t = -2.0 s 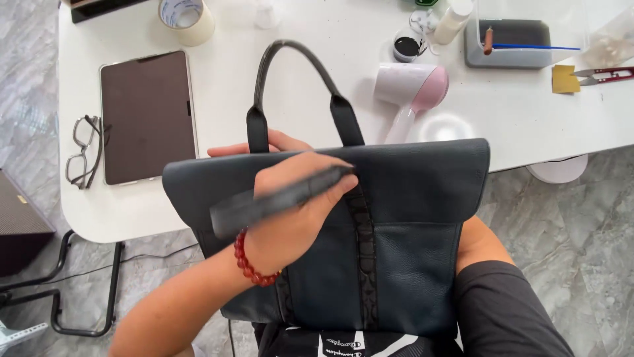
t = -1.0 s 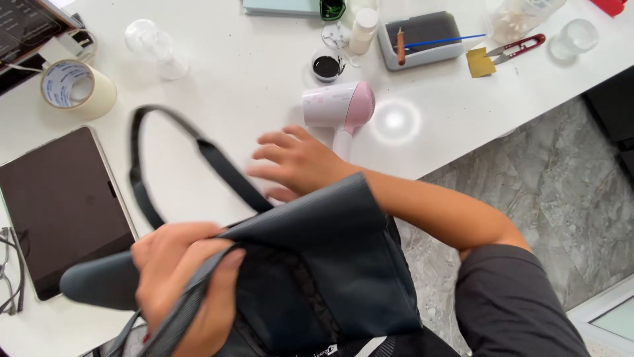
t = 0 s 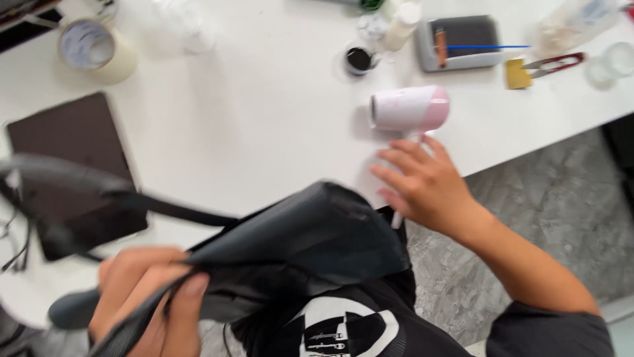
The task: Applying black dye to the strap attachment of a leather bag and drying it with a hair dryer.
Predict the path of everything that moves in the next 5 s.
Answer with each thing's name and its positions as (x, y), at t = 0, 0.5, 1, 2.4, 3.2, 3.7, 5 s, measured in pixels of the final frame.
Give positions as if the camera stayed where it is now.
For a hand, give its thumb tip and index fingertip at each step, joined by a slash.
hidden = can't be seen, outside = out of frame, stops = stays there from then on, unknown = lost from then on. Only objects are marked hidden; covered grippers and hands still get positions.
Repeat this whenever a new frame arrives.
dark blue leather bag: (263, 263) (248, 235) (264, 262) (283, 208) (283, 206) (299, 205) (286, 206)
pink and white hair dryer: (411, 114) (421, 201) stops
left hand: (202, 271)/(192, 275) (224, 224)/(218, 228) (239, 190)/(228, 204) (251, 207)/(257, 208) (283, 228)/(267, 210) (289, 209)/(276, 194) (293, 199)/(284, 180)
right hand: (389, 190)/(381, 168) (411, 192)/(405, 174) (375, 245)/(360, 220) (341, 246)/(332, 229) (419, 227)/(416, 201) (343, 254)/(328, 231) (336, 248)/(322, 233)

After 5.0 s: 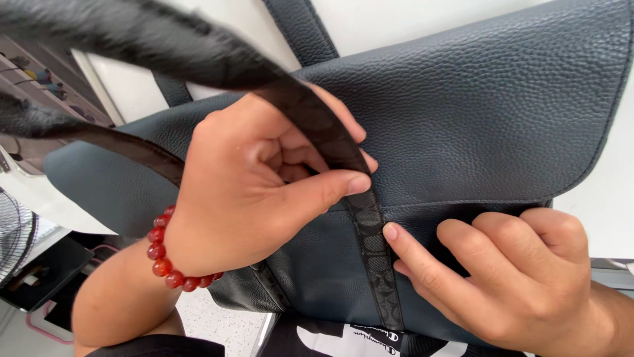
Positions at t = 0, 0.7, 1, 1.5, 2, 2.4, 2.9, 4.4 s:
dark blue leather bag: (342, 174) (278, 223) (266, 237) (262, 234) (246, 238) (247, 242) (262, 237) (255, 245)
left hand: (358, 179)/(349, 134) (321, 189)/(307, 118) (315, 200)/(284, 122) (328, 213)/(276, 150) (321, 211)/(280, 99) (309, 202)/(318, 113) (307, 188)/(321, 101) (312, 191)/(318, 121)
right hand: (410, 252)/(395, 228) outside outside (360, 297)/(337, 268) (460, 255)/(460, 234) outside outside outside

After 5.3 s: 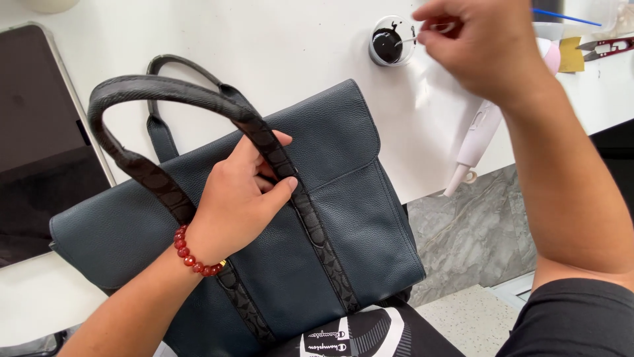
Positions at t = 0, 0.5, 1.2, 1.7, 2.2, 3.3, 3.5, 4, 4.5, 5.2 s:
dark blue leather bag: (253, 230) (257, 227) (271, 207) (290, 173) (304, 152) stops
thin white dye applicator stick: (414, 39) (404, 37) (379, 122) (361, 184) (350, 190) (349, 197) (349, 197) (349, 201) (353, 202) (354, 202)
left hand: (292, 182)/(287, 142) (293, 184)/(284, 149) (293, 185)/(287, 170) (305, 176)/(302, 159) (316, 175)/(309, 147) (317, 171)/(311, 144) (317, 171)/(311, 144) (317, 169)/(311, 143) (318, 170)/(312, 142) (321, 174)/(315, 143)
right hand: (432, 30)/(425, 20) (418, 30)/(413, 21) unknown

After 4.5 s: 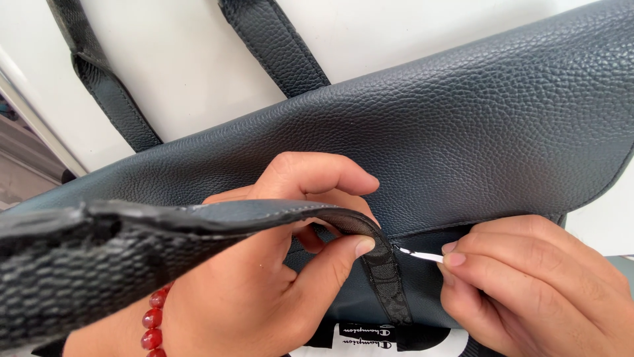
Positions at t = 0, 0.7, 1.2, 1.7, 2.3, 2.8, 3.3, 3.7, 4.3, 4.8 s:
dark blue leather bag: (352, 188) (355, 189) (358, 192) (362, 189) (366, 189) (367, 189) (369, 189) (368, 189) (376, 192) (401, 182)
thin white dye applicator stick: (426, 256) (428, 257) (429, 257) (431, 256) (434, 256) (436, 256) (436, 257) (436, 256) (438, 256) (442, 262)
left hand: (366, 241)/(362, 182) (372, 246)/(370, 175) (369, 244)/(369, 172) (372, 240)/(372, 170) (376, 244)/(378, 170) (378, 244)/(383, 170) (378, 241)/(383, 170) (378, 242)/(384, 171) (381, 242)/(379, 167) (379, 244)/(383, 209)
right hand: (448, 254)/(460, 249) (448, 253)/(460, 248) (448, 255)/(460, 249) (455, 257)/(465, 248) (454, 256)/(468, 251) (458, 259)/(470, 251) (458, 257)/(469, 249) (455, 259)/(468, 250) (457, 260)/(472, 251) (450, 274)/(482, 259)

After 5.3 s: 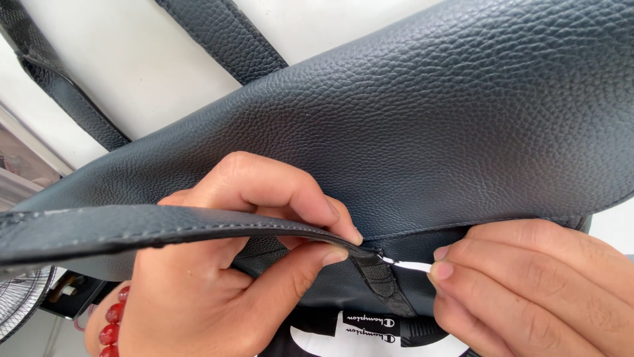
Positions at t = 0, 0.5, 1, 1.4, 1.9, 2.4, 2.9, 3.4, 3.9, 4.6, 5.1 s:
dark blue leather bag: (342, 183) (336, 185) (326, 193) (317, 200) (325, 199) (321, 197) (345, 199) (371, 184) (372, 185) (339, 217) (342, 213)
thin white dye applicator stick: (411, 265) (413, 266) (419, 263) (417, 264) (416, 261) (421, 263) (435, 292) (437, 287) (443, 280) stops
left hand: (329, 246)/(313, 212) (338, 250)/(324, 204) (333, 249)/(321, 171) (331, 256)/(315, 183) (334, 250)/(321, 182) (333, 254)/(318, 181) (326, 264)/(314, 250) (350, 273)/(324, 263) (367, 261)/(347, 220) (362, 264)/(344, 201) (364, 269)/(347, 203)
right hand: (427, 285)/(444, 263) (422, 276)/(444, 266) (436, 275)/(452, 264) (439, 271)/(449, 264) (438, 267)/(449, 259) (440, 272)/(453, 264) (448, 283)/(472, 284) (456, 302)/(468, 286) (455, 292)/(475, 282) (471, 280)/(484, 274) (469, 279)/(481, 273)

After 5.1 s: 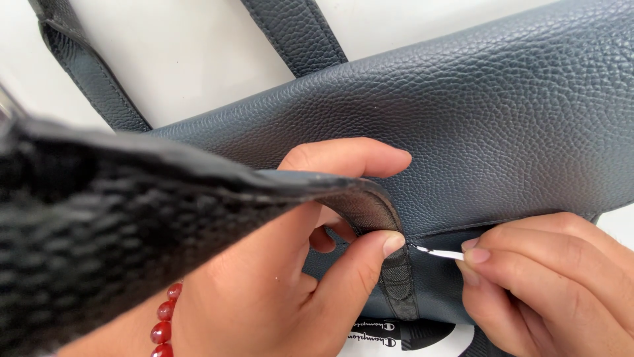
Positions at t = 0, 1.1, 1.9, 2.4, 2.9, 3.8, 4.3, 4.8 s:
dark blue leather bag: (374, 183) (384, 184) (399, 179) (398, 175) (396, 174) (401, 173) (418, 172) (427, 163)
thin white dye applicator stick: (444, 254) (442, 251) (442, 250) (442, 248) (441, 247) (443, 247) (463, 265) (449, 263)
left hand: (391, 243)/(388, 171) (398, 235)/(399, 163) (408, 228)/(400, 172) (409, 224)/(407, 157) (405, 225)/(404, 157) (408, 221)/(405, 162) (397, 247)/(392, 231) (415, 251)/(405, 235)
right hand: (465, 257)/(485, 248) (461, 249)/(482, 242) (457, 249)/(481, 241) (457, 252)/(479, 241) (457, 254)/(479, 243) (458, 253)/(483, 243) (473, 258)/(502, 260) (464, 266)/(480, 261)

